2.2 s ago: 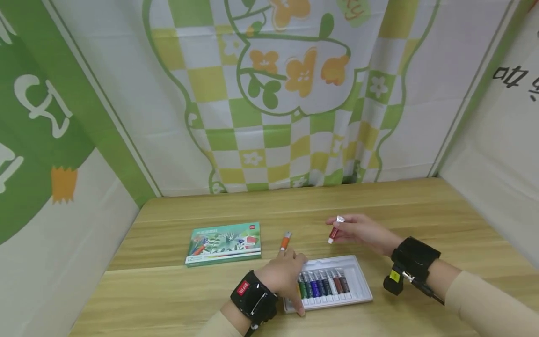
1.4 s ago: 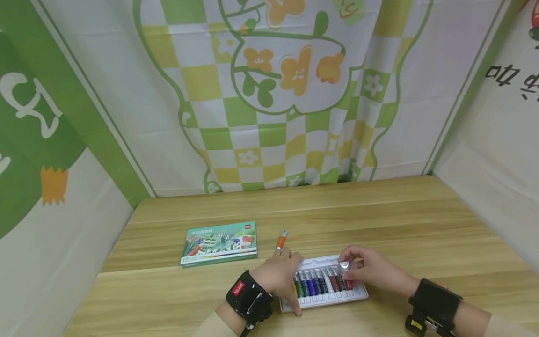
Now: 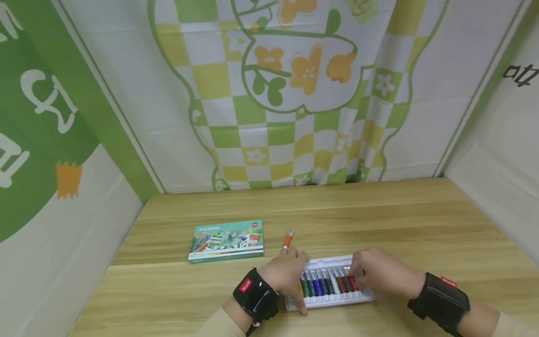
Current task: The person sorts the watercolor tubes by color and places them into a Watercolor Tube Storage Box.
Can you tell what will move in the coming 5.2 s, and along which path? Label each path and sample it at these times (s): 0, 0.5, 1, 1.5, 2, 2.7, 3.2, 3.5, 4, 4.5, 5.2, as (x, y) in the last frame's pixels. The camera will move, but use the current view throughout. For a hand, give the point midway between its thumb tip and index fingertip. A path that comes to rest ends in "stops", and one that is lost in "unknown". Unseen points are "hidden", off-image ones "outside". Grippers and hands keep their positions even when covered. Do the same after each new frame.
red watercolor tube: (352, 282) (353, 282) (353, 282) (353, 282) (353, 282) (353, 282) (353, 282) (353, 282) (353, 282) (353, 282) (346, 253)
orange watercolor tube: (288, 240) (288, 240) (288, 241) (291, 242) (304, 232) (361, 275) (361, 281) (360, 280) (360, 280) (360, 280) (352, 253)
white plastic tray of paint tubes: (329, 282) (329, 282) (329, 282) (329, 282) (329, 282) (329, 282) (329, 282) (329, 282) (329, 282) (329, 282) (324, 255)
left hand: (300, 281) (300, 281) (300, 281) (299, 283) (300, 281) (301, 281) (301, 282) (301, 281) (302, 280) (301, 280) (298, 257)
right hand: (343, 278) (315, 237) (277, 231) (277, 235) (289, 220) (344, 258) (343, 267) (347, 272) (352, 278) (350, 276) (343, 249)

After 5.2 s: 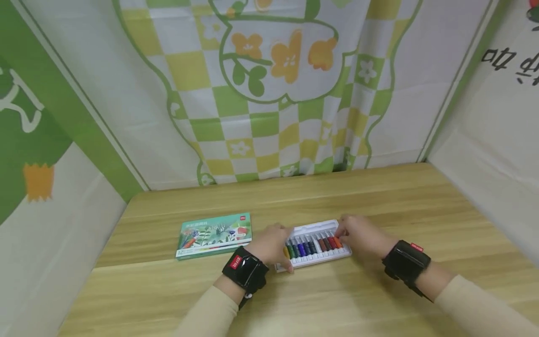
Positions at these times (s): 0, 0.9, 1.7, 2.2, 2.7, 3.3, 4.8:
red watercolor tube: (333, 242) hidden hidden (326, 236) (326, 236) (326, 236) (331, 265)
orange watercolor tube: (338, 242) hidden hidden hidden hidden hidden (334, 268)
white plastic tray of paint tubes: (312, 245) (306, 238) (305, 239) (303, 237) (303, 237) (303, 237) (319, 248)
left hand: (286, 248) (286, 255) (277, 261) (281, 261) (278, 261) (279, 253) (288, 234)
right hand: (330, 239) (310, 251) (323, 250) (316, 255) (326, 252) (323, 244) (325, 236)

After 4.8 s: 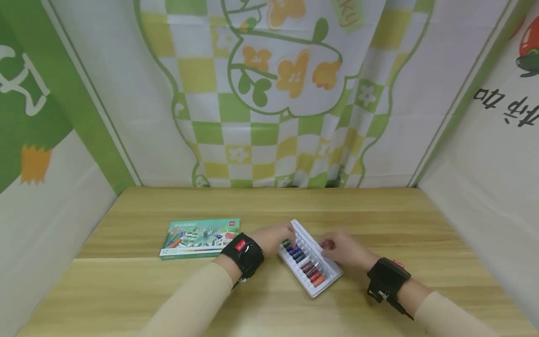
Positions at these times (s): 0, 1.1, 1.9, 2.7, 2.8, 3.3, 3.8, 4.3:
red watercolor tube: (315, 277) (306, 281) (305, 281) (305, 281) (305, 281) (307, 281) (315, 295) (319, 304)
orange watercolor tube: (318, 281) (307, 287) (307, 287) (307, 287) (307, 287) (308, 287) (316, 301) (321, 310)
white plastic tray of paint tubes: (306, 259) (309, 259) (309, 260) (309, 260) (309, 260) (310, 260) (312, 270) (314, 279)
green illustrated watercolor box sleeve: (200, 239) (200, 239) (200, 239) (201, 237) (201, 237) (209, 232) (217, 229) (228, 227)
left hand: (277, 243) (277, 241) (276, 235) (224, 235) (224, 234) (229, 232) (236, 230) (244, 232)
right hand: (312, 248) (311, 248) (312, 249) (312, 249) (312, 248) (312, 249) (315, 256) (316, 261)

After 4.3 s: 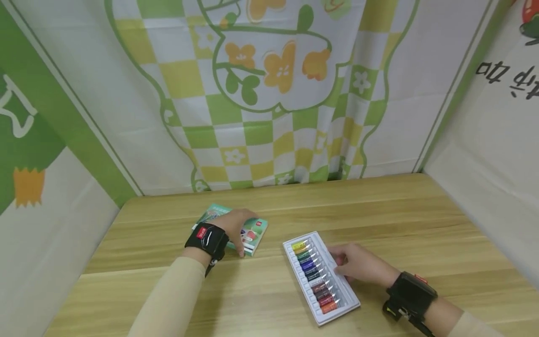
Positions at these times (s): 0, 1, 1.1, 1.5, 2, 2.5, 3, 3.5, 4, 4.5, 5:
red watercolor tube: (327, 301) (328, 305) (328, 304) (324, 300) (320, 305) (318, 299) (322, 290) (319, 286) (314, 277) stops
orange watercolor tube: (329, 307) (332, 311) (331, 309) (328, 306) (323, 310) (322, 305) (327, 294) (324, 289) (319, 280) stops
white plastic tray of paint tubes: (320, 276) (319, 280) (317, 279) (313, 278) (310, 280) (306, 278) (304, 272) (301, 268) (297, 261) stops
green illustrated watercolor box sleeve: (231, 229) (247, 226) stops
left hand: (247, 233) (260, 234) (260, 236) (262, 237) stops
right hand: (321, 258) (320, 260) (317, 259) (312, 257) (310, 260) (304, 257) (302, 252) (301, 249) (297, 242) (316, 251) (313, 255)

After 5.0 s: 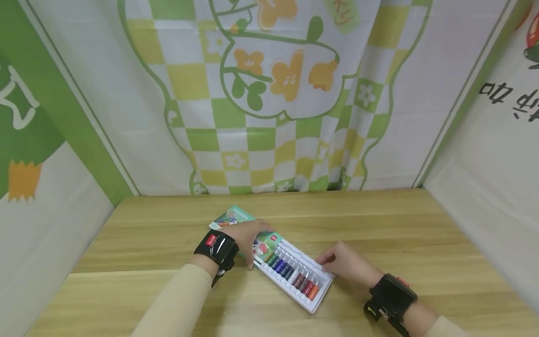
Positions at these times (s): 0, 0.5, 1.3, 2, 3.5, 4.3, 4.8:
red watercolor tube: (309, 289) (296, 277) (290, 273) (286, 269) (271, 257) hidden hidden
orange watercolor tube: (313, 292) (300, 280) (295, 276) (290, 272) (274, 260) hidden hidden
white plastic tray of paint tubes: (292, 272) (283, 263) (278, 262) (278, 261) (272, 260) stops
right hand: (311, 265) (299, 255) (302, 259) (297, 254) (280, 253) (276, 244) (274, 241)

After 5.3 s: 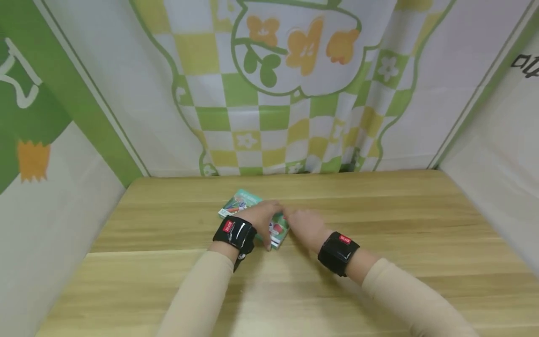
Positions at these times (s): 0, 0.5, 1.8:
green illustrated watercolor box sleeve: (254, 217) (263, 225) (296, 236)
left hand: (272, 229) (280, 232) (257, 225)
right hand: (282, 217) (294, 228) (317, 232)

